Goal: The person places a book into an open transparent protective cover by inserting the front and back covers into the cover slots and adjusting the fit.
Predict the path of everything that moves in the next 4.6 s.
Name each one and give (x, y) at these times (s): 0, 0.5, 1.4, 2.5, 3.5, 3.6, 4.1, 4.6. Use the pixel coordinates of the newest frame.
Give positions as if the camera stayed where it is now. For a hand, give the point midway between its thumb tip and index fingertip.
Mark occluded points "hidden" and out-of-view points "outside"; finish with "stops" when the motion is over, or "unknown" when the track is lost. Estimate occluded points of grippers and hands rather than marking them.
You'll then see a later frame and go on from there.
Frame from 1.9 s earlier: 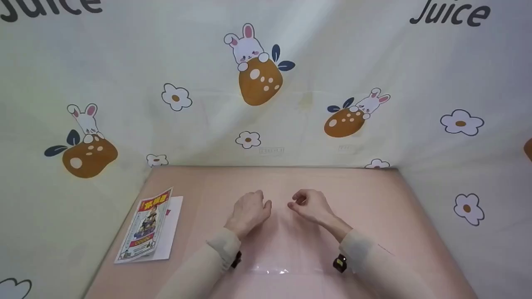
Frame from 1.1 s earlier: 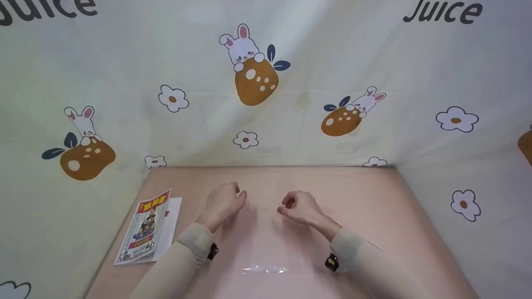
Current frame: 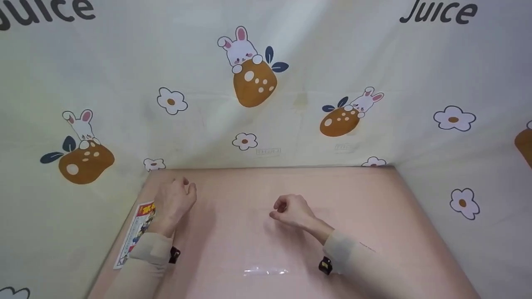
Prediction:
colorful paperback book: (137, 231) (137, 231) (156, 229) (154, 231) (158, 230) (158, 229) (164, 225) (173, 219)
left hand: (187, 187) (165, 189) (144, 217) (145, 227) (143, 222) (142, 221) (148, 212) (158, 203)
right hand: (269, 215) (256, 215) (236, 219) (219, 223) (206, 227) stops

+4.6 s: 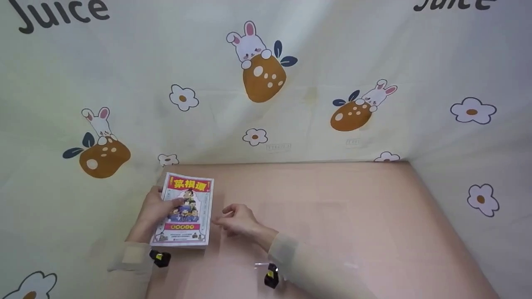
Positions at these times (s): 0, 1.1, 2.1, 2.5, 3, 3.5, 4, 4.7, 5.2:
colorful paperback book: (184, 211) (209, 208) (244, 202) (260, 199) (274, 200) (289, 203) (305, 206) (320, 218) (326, 228)
left hand: (171, 197) (197, 194) (228, 188) (241, 186) (254, 187) (268, 194) (283, 196) (298, 211) (302, 220)
right hand: (214, 219) (222, 210) (256, 198) (271, 194) (286, 195) (299, 199) (317, 203) (333, 215) (339, 223)

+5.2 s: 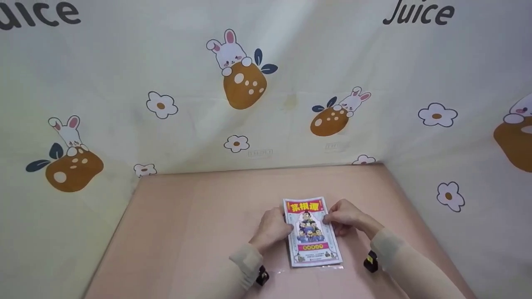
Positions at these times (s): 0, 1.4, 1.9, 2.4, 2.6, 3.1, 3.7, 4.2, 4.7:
left hand: (286, 225) (300, 236) (316, 224) (307, 218) (302, 218) (295, 219) (276, 224) (262, 230) (259, 229)
right hand: (322, 226) (324, 224) (316, 211) (305, 208) (303, 208) (295, 208) (287, 209) (280, 216) (278, 218)

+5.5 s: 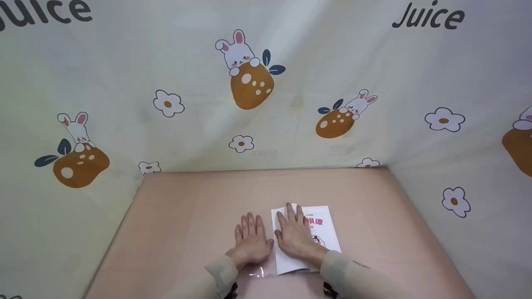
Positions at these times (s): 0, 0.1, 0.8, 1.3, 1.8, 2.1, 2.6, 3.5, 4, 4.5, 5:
colorful paperback book: (308, 238) (307, 239) (306, 238) (306, 238) (304, 239) (305, 239) (302, 241) (294, 243) stops
transparent plastic book cover: (283, 243) (282, 244) (281, 243) (281, 243) (281, 244) (283, 243) (282, 244) (291, 244) stops
left hand: (262, 230) (261, 228) (257, 225) (263, 234) (267, 240) (267, 239) (265, 236) (267, 234) (268, 229) (289, 237) (303, 252)
right hand: (275, 224) (275, 224) (273, 228) (270, 226) (272, 233) (276, 246) (273, 247) (270, 248) (297, 235) (321, 232) (323, 238)

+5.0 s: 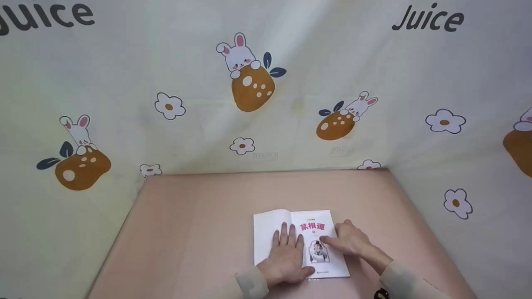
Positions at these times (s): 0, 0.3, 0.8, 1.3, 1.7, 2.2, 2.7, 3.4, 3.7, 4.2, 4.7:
colorful paperback book: (298, 244) (297, 244) (297, 244) (298, 242) (297, 242) (299, 244) (294, 240) (288, 240) stops
left hand: (305, 255) (305, 254) (305, 254) (306, 246) (316, 235) (300, 231) (286, 233) (291, 227) (291, 226) (284, 230) (263, 226)
right hand: (325, 241) (323, 239) (326, 231) (326, 219) (315, 209) (311, 209) (323, 214) (301, 221) (297, 220) (297, 224) (302, 227)

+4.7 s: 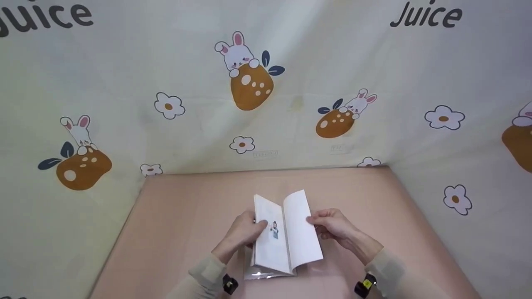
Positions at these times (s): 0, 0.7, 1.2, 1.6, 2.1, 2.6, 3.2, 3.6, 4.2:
colorful paperback book: (286, 236) (281, 238) (278, 240) stops
left hand: (263, 224) (248, 233) (265, 226) (297, 222) (293, 224) (297, 231) (298, 238) stops

